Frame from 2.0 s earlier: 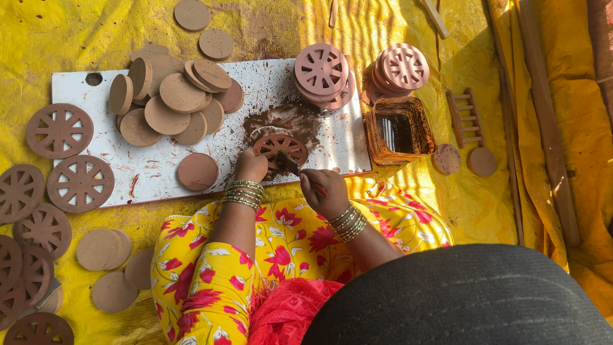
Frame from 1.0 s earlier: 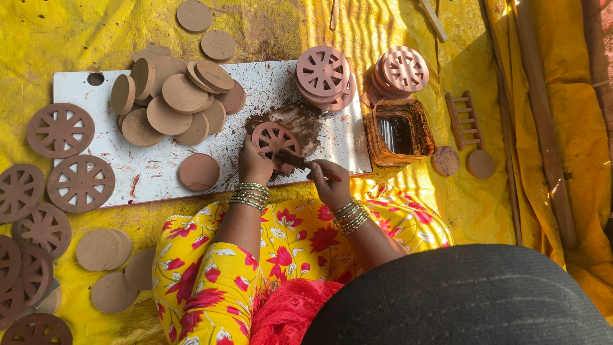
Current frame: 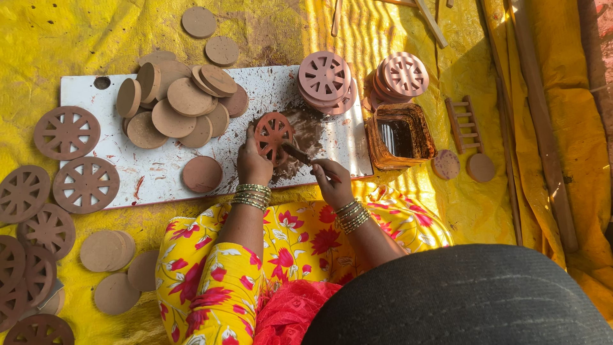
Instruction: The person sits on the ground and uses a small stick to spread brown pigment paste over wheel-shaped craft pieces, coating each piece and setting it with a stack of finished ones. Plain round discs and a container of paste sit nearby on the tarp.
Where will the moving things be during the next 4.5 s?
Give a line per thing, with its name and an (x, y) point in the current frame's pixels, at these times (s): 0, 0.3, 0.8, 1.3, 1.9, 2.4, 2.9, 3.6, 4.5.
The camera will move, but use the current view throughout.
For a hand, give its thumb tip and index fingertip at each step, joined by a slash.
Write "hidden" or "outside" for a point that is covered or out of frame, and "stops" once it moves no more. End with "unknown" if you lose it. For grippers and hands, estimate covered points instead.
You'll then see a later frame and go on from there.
reddish-brown spoked wheel: (274, 139) (273, 139) (276, 138) (276, 140) (273, 141) (273, 151) (277, 155) (279, 156) (272, 144)
small brush with red handle: (308, 161) (305, 166) (310, 163) (313, 165) (298, 172) (297, 175) (299, 172) (298, 173) (297, 176)
left hand: (264, 157)/(249, 127) (261, 155)/(252, 133) (267, 154)/(260, 133) (267, 153)/(260, 133) (259, 149)/(251, 134) (255, 152)/(252, 149) (256, 153)/(254, 153) (258, 156)/(258, 157) (256, 160)/(246, 152)
right hand: (314, 168)/(312, 164) (314, 167)/(310, 166) (318, 161)/(314, 161) (318, 165)/(316, 164) (301, 177)/(302, 173) (300, 181)/(301, 177) stops

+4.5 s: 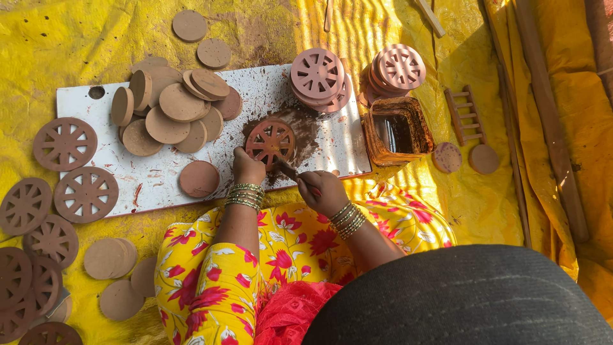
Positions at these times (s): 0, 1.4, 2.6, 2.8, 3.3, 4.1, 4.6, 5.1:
reddish-brown spoked wheel: (271, 144) (279, 143) (285, 139) (286, 138) (286, 130) (280, 131) (279, 135) (284, 136)
small brush with red handle: (296, 176) (315, 163) (306, 163) (312, 164) (315, 161) (307, 163) (299, 165) (298, 164)
left hand: (256, 161)/(246, 153) (263, 159)/(255, 145) (270, 153)/(267, 129) (270, 151)/(269, 127) (272, 144)/(268, 120) (271, 147)/(263, 123) (263, 151)/(261, 127) (266, 150)/(267, 124)
right hand: (298, 181)/(300, 180) (319, 164)/(316, 162) (308, 165)/(309, 164) (313, 164)/(314, 163) (317, 166)/(321, 163) (314, 174)/(313, 166) (304, 176)/(302, 168) (305, 174)/(303, 167)

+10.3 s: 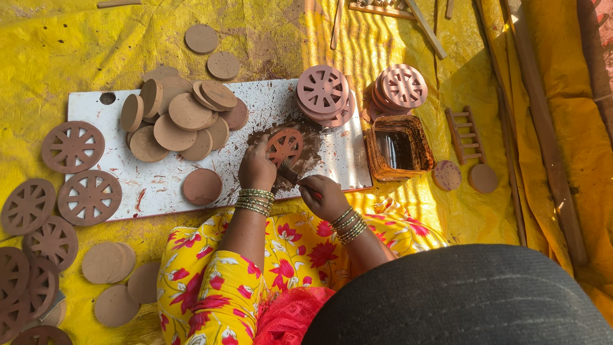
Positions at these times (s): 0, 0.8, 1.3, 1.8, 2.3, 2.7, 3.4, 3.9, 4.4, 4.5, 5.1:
reddish-brown spoked wheel: (284, 149) (278, 150) (278, 150) (274, 143) (270, 139) (282, 149) (285, 151) (287, 150) stops
small brush with red handle: (298, 181) (301, 182) (304, 177) (309, 173) (314, 173) (314, 172) (311, 177) (308, 174) (304, 180) (306, 179) (309, 178)
right hand: (302, 189)/(300, 183) (307, 194)/(305, 188) (307, 184)/(307, 181) (310, 176)/(312, 173) (318, 172)/(317, 171) (320, 175)/(318, 172) (313, 176)/(315, 179) (312, 178)/(314, 180) (306, 183)/(309, 184) (308, 182)/(312, 184) (311, 179)/(313, 180)

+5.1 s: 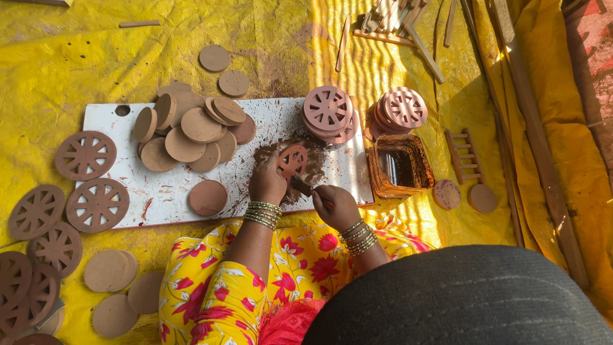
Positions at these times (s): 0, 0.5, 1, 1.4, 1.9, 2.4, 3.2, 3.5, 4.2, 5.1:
right hand: (313, 194)/(316, 195) (314, 192)/(316, 193) (316, 192)/(317, 192) (318, 191)/(319, 190) (317, 191)/(319, 193) (319, 186)/(317, 187) (324, 184)/(320, 184) (317, 185)/(315, 187) (315, 192)/(315, 190) (314, 193)/(315, 191)

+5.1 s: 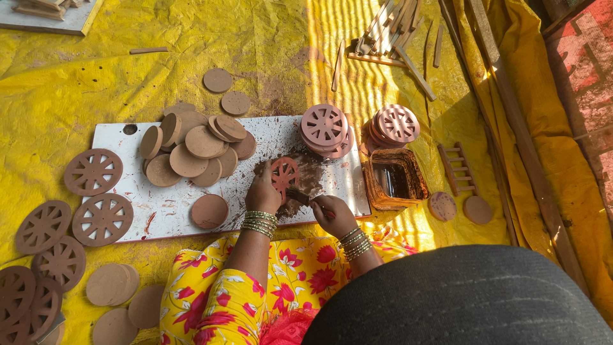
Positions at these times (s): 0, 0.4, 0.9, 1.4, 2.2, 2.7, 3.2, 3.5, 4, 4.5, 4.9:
left hand: (273, 189)/(267, 160) (272, 187)/(257, 157) (273, 180)/(266, 166) (273, 182)/(266, 160) (274, 187)/(270, 161) (270, 188)/(266, 160) (272, 191)/(262, 162) (273, 191)/(258, 164) (273, 191)/(254, 166) (270, 192)/(250, 170) (273, 191)/(259, 166)

